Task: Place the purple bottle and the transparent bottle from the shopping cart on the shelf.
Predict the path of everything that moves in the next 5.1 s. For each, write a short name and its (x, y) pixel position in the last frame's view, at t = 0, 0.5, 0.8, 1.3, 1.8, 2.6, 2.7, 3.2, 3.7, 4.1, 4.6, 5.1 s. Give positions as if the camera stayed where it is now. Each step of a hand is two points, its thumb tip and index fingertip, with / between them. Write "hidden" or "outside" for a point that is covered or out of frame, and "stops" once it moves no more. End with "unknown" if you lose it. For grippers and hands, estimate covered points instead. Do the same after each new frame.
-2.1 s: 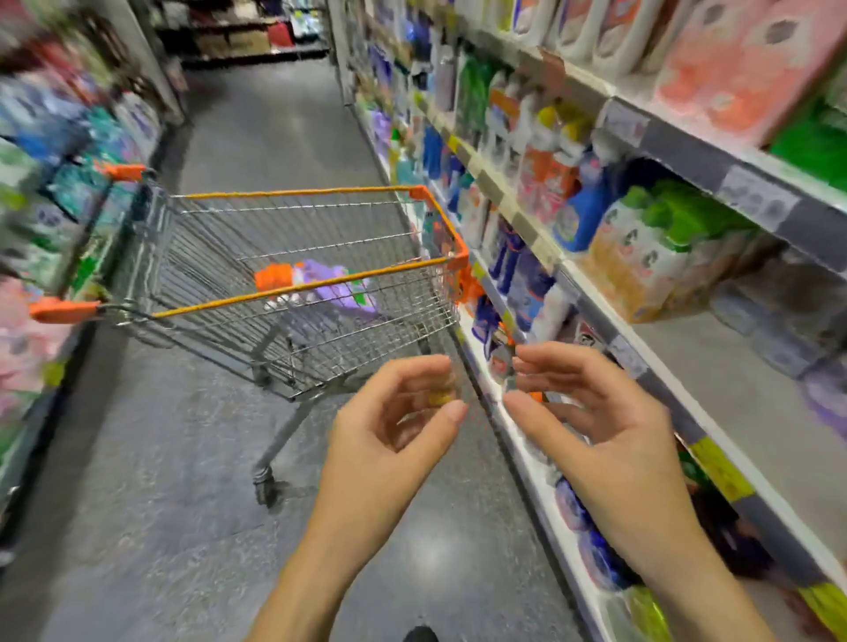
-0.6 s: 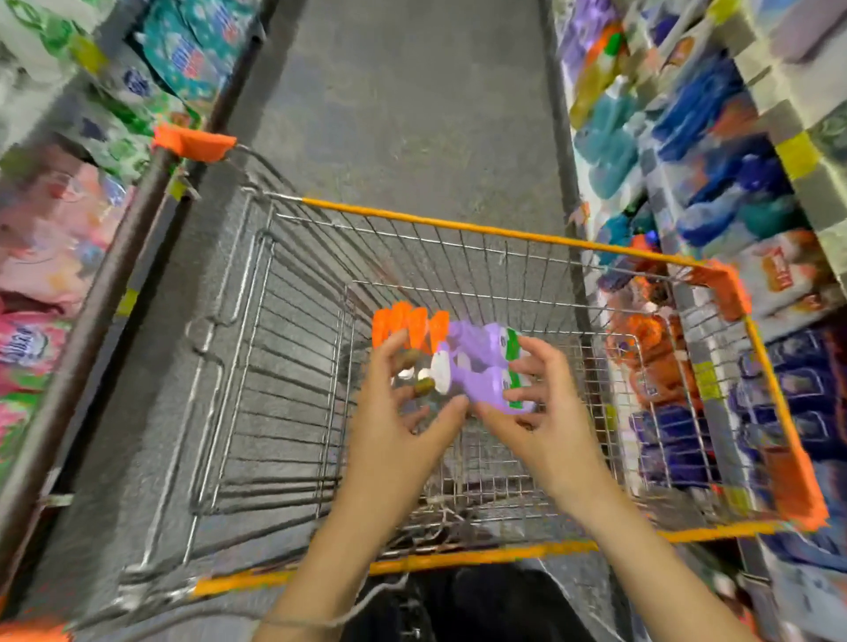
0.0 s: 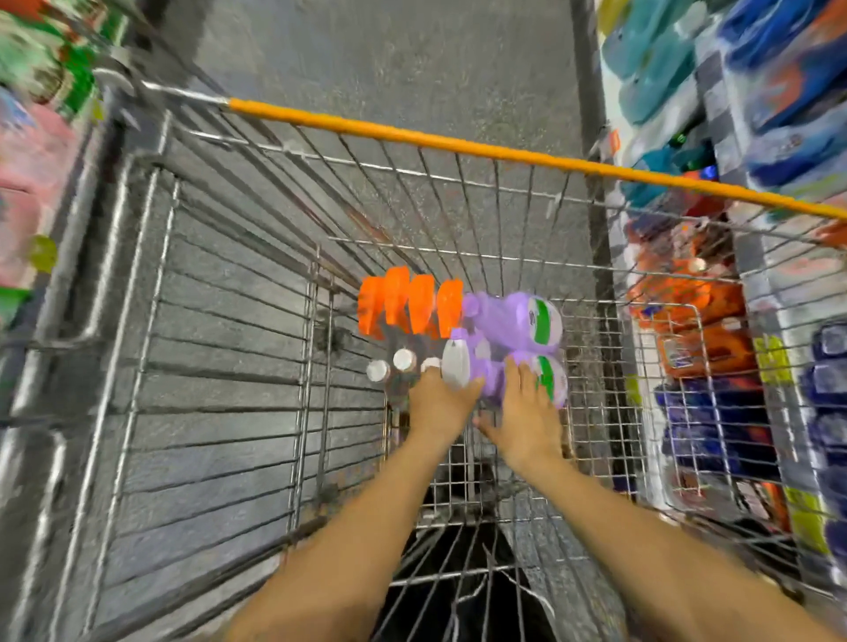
purple spray bottle twin pack: (510, 351) (528, 340) (567, 350) (657, 439) (629, 429) outside hidden hidden hidden hidden hidden hidden
left hand: (478, 376)/(454, 377) (546, 374)/(513, 382) (562, 388)/(554, 374) (550, 398)/(503, 345) (497, 432)/(428, 402) outside/(629, 557) unknown
right hand: (472, 410)/(513, 353) (526, 390)/(540, 362) (579, 390)/(593, 390) (828, 476)/(778, 426) outside/(840, 134) unknown

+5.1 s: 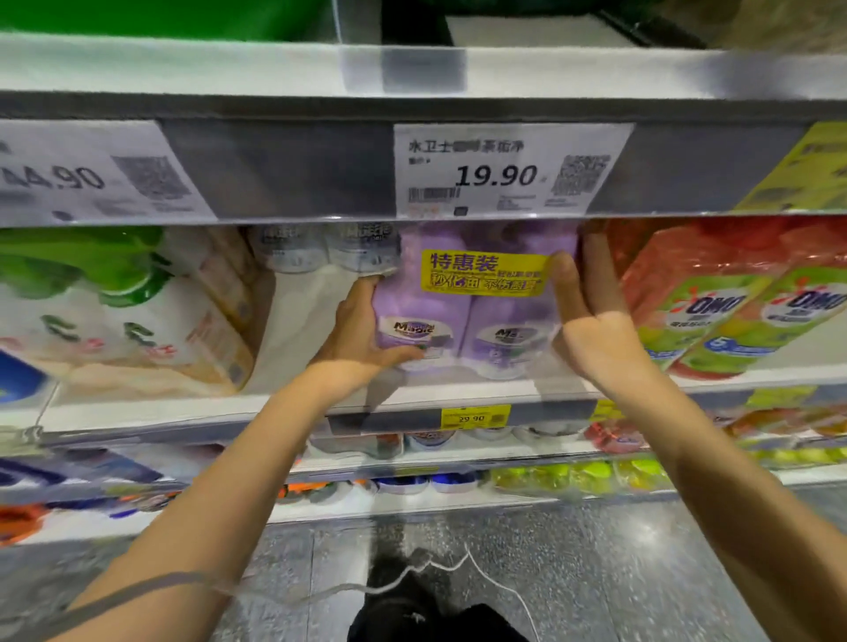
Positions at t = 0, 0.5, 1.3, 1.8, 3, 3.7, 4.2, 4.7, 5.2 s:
purple spray bottle twin pack: (476, 298) (497, 259) (487, 254) (496, 240) stops
left hand: (428, 352)/(390, 287) (436, 324)/(405, 267) (450, 318)/(400, 266) outside/(119, 614) unknown
right hand: (543, 257)/(561, 213) (511, 345)/(517, 301) (490, 351)/(509, 325) outside unknown

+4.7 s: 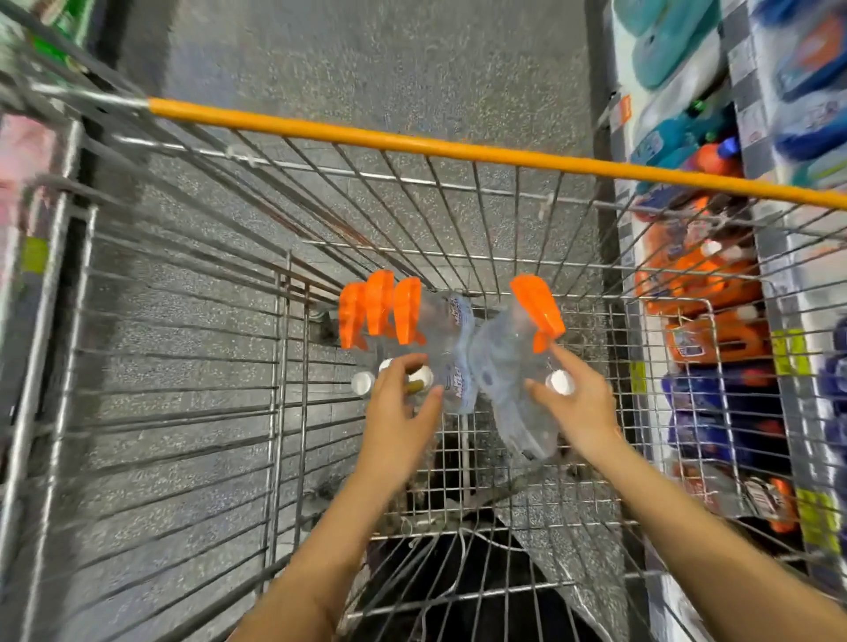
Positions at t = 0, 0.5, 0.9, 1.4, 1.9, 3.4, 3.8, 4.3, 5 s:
transparent spray bottle twin pack with orange trigger: (523, 377) (542, 499) (494, 485) (506, 413) (470, 503) hidden hidden hidden hidden
left hand: (440, 385)/(431, 357) (473, 406)/(484, 409) (415, 392)/(439, 393) (632, 525)/(540, 408) (414, 414)/(470, 358) unknown
right hand: (525, 382)/(541, 339) (582, 410)/(578, 370) (519, 539)/(521, 447) (489, 477)/(507, 408) (571, 423)/(534, 385) unknown

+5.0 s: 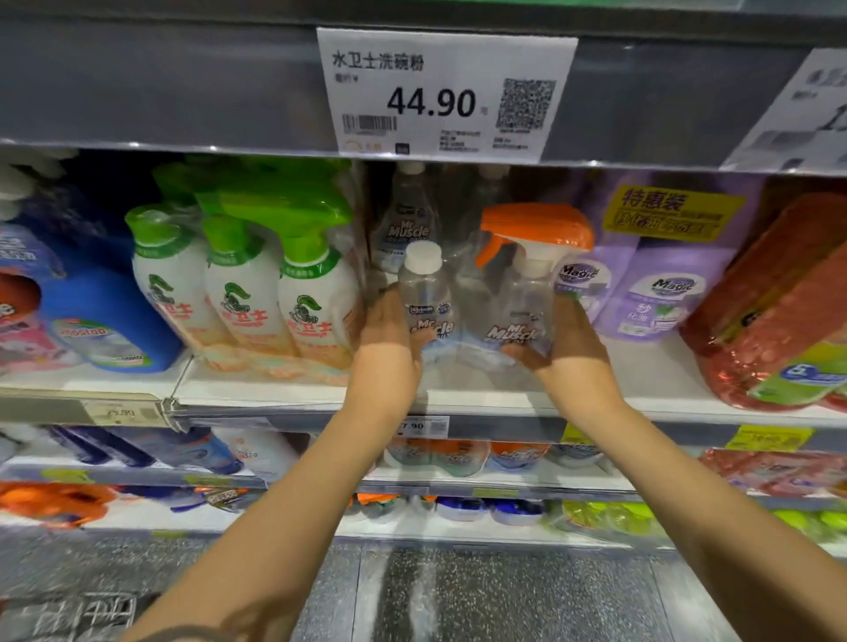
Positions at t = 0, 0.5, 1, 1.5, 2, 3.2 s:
transparent spray bottle twin pack with orange trigger: (476, 307) (460, 265) (460, 259) (461, 273) (461, 273) hidden
left hand: (419, 346)/(404, 315) (404, 287)/(386, 258) (409, 281)/(373, 243) (442, 358)/(424, 322) outside/(9, 584) outside
right hand: (497, 346)/(534, 296) (488, 302)/(547, 268) (489, 304)/(528, 280) (476, 375)/(501, 349) outside/(105, 573) outside

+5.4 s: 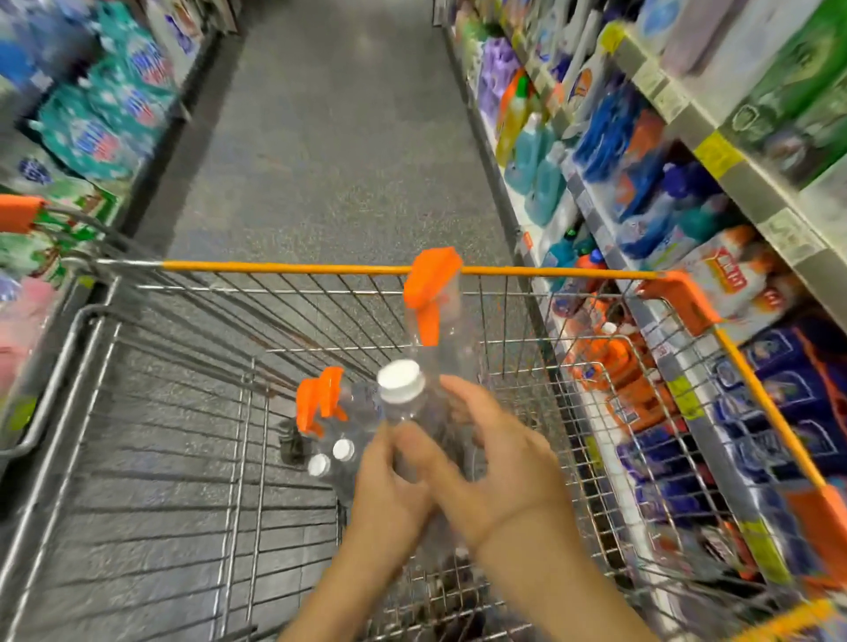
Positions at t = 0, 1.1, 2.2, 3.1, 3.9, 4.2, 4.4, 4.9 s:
transparent spray bottle twin pack with orange trigger: (426, 390) (456, 349) hidden hidden hidden hidden hidden hidden
left hand: (460, 479)/(444, 418) (402, 332)/(402, 341) unknown
right hand: (393, 445)/(417, 377) (513, 345)/(510, 329) unknown

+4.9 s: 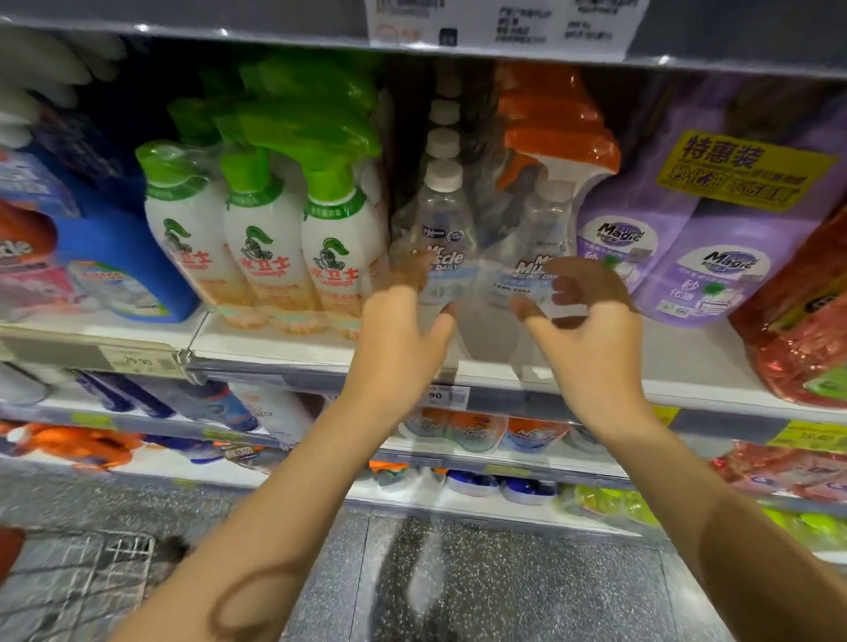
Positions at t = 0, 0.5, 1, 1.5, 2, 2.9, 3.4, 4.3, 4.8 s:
left hand: (452, 302)/(427, 301) (137, 523)/(83, 443) unknown
right hand: (515, 294)/(544, 269) (139, 551)/(143, 453) unknown

